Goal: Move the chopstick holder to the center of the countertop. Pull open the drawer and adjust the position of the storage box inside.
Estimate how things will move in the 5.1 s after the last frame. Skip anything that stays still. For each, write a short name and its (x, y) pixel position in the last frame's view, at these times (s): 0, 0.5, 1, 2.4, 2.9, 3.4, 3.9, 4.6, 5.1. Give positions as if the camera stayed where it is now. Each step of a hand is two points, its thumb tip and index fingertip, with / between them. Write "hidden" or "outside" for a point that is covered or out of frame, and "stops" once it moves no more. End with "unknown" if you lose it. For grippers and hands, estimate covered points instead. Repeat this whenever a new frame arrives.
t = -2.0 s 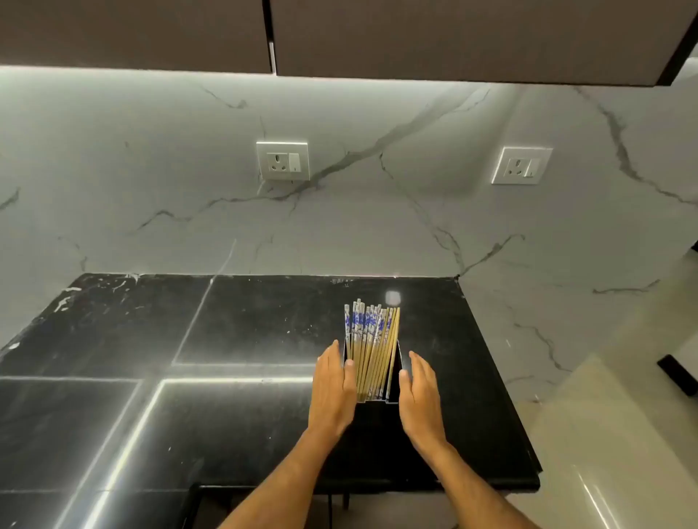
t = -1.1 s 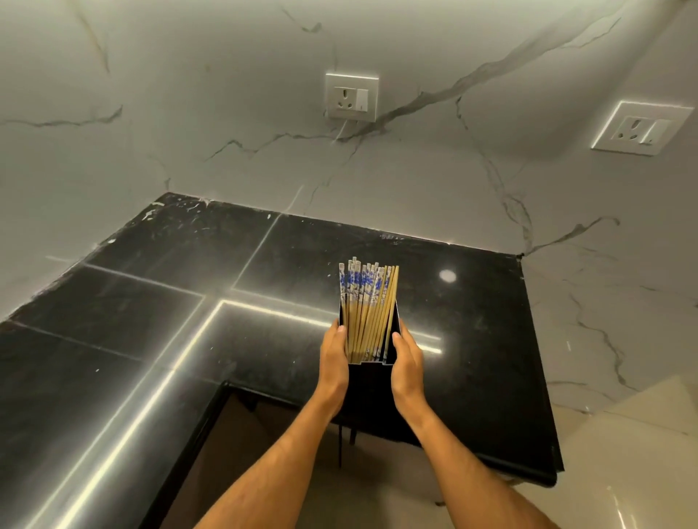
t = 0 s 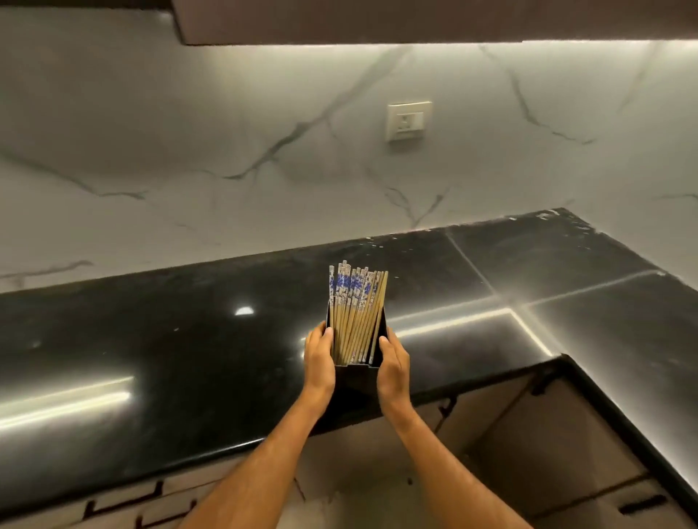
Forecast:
black chopstick holder: (356, 360) (204, 381) (100, 399) (82, 393) stops
kitchen drawer: (125, 498) (125, 498) (125, 498) (125, 498) (125, 498) (125, 498) (138, 492) outside outside
left hand: (326, 329)/(338, 323) (155, 362)/(163, 351) (47, 380)/(62, 369) (7, 401)/(21, 381) outside/(8, 514) outside/(80, 527) (133, 511)/(145, 491) outside outside
right hand: (381, 337)/(367, 319) (222, 353)/(215, 337) (106, 369)/(95, 356) (94, 392)/(118, 368) (71, 528)/(93, 486) outside/(130, 515) (144, 516)/(139, 486) outside outside

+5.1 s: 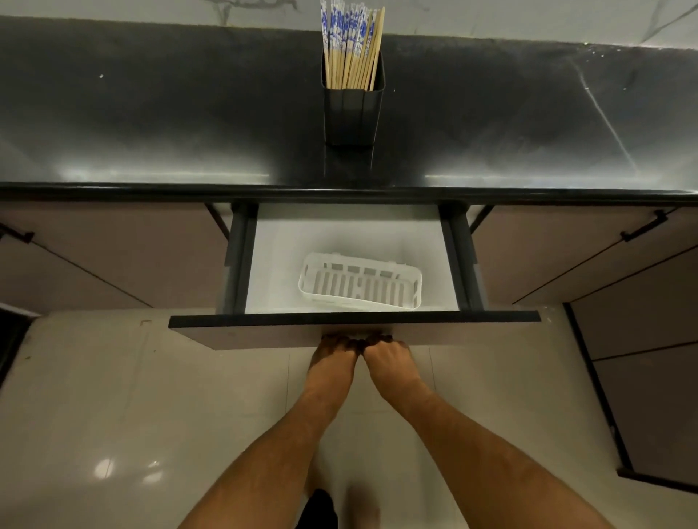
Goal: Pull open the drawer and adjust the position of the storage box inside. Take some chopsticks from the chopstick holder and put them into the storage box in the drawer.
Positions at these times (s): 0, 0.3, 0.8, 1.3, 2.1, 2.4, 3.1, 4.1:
kitchen drawer: (356, 278) (352, 290) (355, 293) stops
white slotted storage box: (360, 282) (360, 282) (360, 282) (360, 282) (360, 282) (365, 350) (367, 335) (373, 332)
left hand: (355, 360)/(360, 336) (347, 400)/(355, 373) (361, 434)/(367, 410) (365, 453)/(373, 441) (309, 331)/(306, 320) (303, 326)/(298, 328) (297, 338)/(298, 341) (338, 131)/(326, 119)
right hand: (371, 359)/(365, 350) (375, 400)/(365, 387) (375, 435)/(362, 417) (384, 458)/(376, 436) (427, 339)/(422, 339) (429, 348)/(429, 343) (424, 332)/(423, 318) (391, 138)/(406, 109)

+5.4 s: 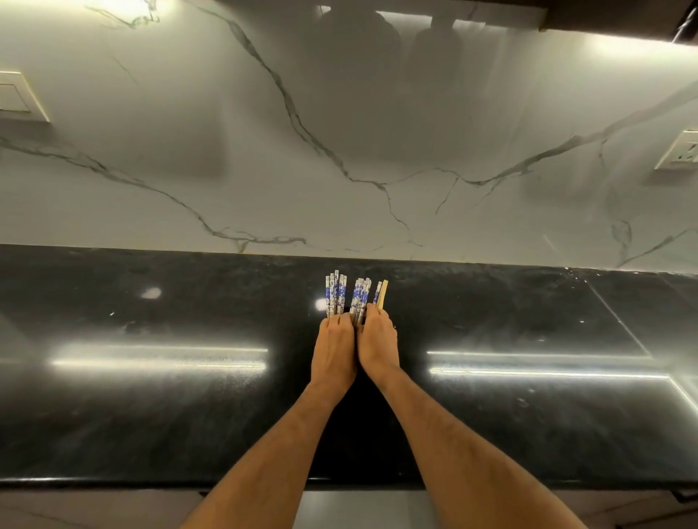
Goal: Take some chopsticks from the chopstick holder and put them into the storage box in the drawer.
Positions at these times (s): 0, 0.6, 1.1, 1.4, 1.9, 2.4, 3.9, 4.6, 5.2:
bunch of blue-patterned wooden chopsticks: hidden (362, 315) (358, 318) (356, 319) (363, 303) (379, 314) (407, 432) outside outside
left hand: (360, 329)/(359, 315) (357, 327)/(356, 319) (352, 325)/(346, 318) (349, 328)/(344, 318) (347, 311)/(339, 297) (382, 326)/(395, 331) (389, 445)/(392, 441) outside outside
right hand: (362, 313)/(358, 314) (352, 318)/(356, 318) (356, 330)/(354, 325) (347, 322)/(352, 317) (356, 296)/(359, 291) (372, 293)/(374, 285) (415, 437)/(418, 442) outside outside

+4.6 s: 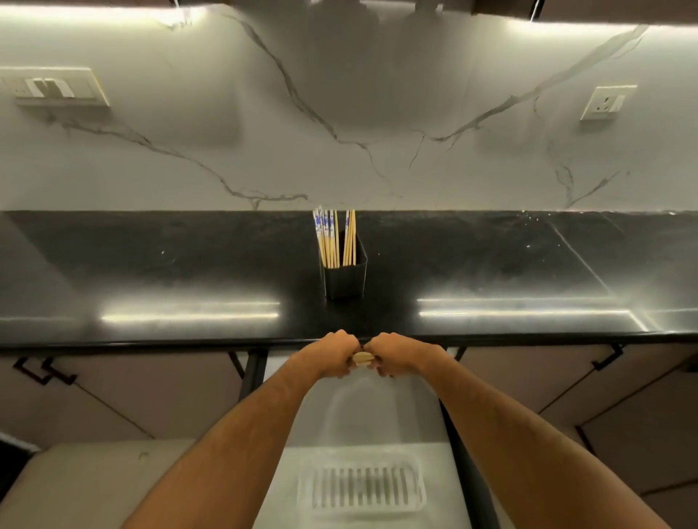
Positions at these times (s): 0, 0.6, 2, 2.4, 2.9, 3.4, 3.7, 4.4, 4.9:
bunch of blue-patterned wooden chopsticks: (363, 358) (363, 459) (363, 498) stops
left hand: (348, 367)/(353, 365) (340, 460)/(342, 464) (337, 487)/(345, 481) (342, 467)/(347, 469) (288, 479)/(292, 491) (292, 478)/(298, 491) (292, 477)/(297, 492) (359, 503)/(344, 480) (358, 499)/(342, 484)
right hand: (380, 367)/(371, 364) (386, 458)/(383, 463) (391, 485)/(387, 482) (392, 473)/(385, 472) (432, 457)/(428, 475) (425, 459)/(424, 481) (425, 460)/(425, 481) (367, 525)/(377, 489) (369, 521)/(371, 485)

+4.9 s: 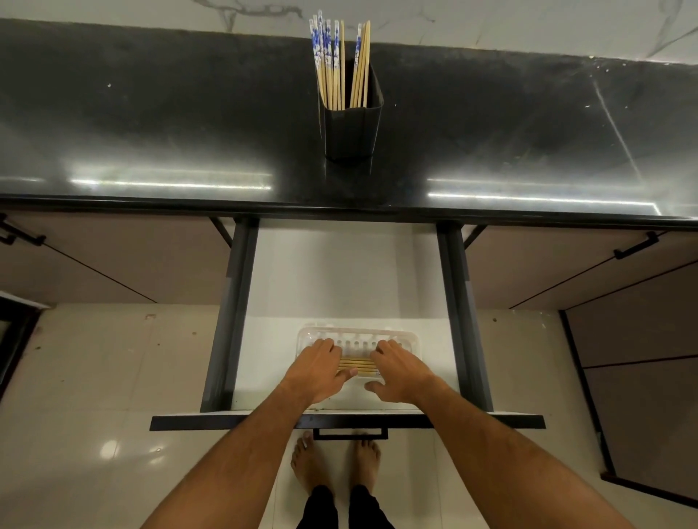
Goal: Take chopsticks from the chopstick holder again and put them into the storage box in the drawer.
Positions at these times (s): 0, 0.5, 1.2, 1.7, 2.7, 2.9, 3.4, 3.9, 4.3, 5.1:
bunch of blue-patterned wooden chopsticks: hidden hidden hidden hidden (340, 56) (342, 52) (347, 65) (360, 2) (375, 30) (318, 86)
single blue-patterned wooden chopstick: hidden hidden hidden hidden hidden hidden hidden hidden (376, 60) outside
left hand: (354, 365)/(339, 352) (348, 273)/(340, 244) (340, 72)/(335, 54) (338, 54)/(339, 57) (338, 50)/(340, 49) (337, 60)/(339, 44) (341, 67)/(339, 48) (368, 15)/(374, 21) (378, 24)/(394, 39) (324, 65)/(339, 63)
right hand: (364, 383)/(368, 354) (368, 279)/(382, 248) (367, 78)/(373, 55) (338, 48)/(341, 44) (336, 63)/(341, 44) (337, 51)/(344, 34) (340, 54)/(343, 48) outside outside outside

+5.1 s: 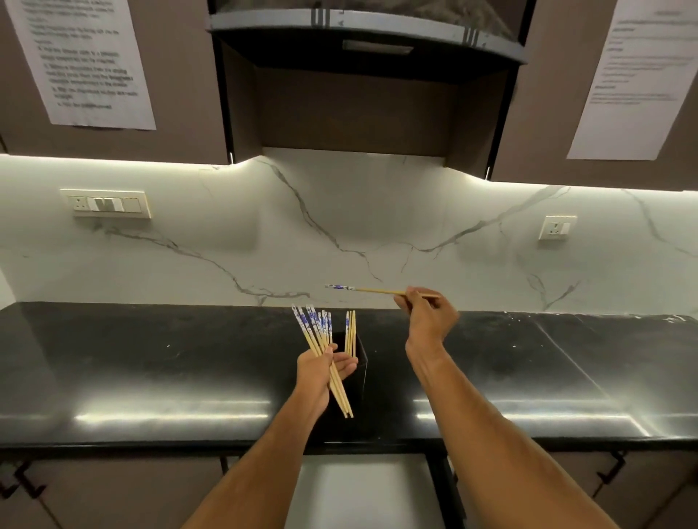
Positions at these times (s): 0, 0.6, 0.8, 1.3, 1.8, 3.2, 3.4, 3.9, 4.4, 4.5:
bunch of blue-patterned wooden chopsticks: (325, 362) (340, 333) (343, 337) (368, 383) (366, 392) (371, 465) (373, 498) outside outside outside
single blue-patterned wooden chopstick: (384, 291) (347, 333) hidden hidden hidden hidden hidden hidden hidden hidden
left hand: (329, 352)/(338, 349) (341, 325)/(350, 320) (344, 327)/(352, 323) (379, 382)/(384, 384) (381, 389)/(387, 393) (365, 475)/(368, 480) (357, 510)/(356, 513) outside outside outside
right hand: (408, 291)/(411, 290) (363, 354)/(359, 355) (357, 362)/(354, 362) (378, 336)/(381, 299) (385, 340)/(385, 319) (407, 423)/(407, 402) (386, 505)/(375, 486) outside outside outside

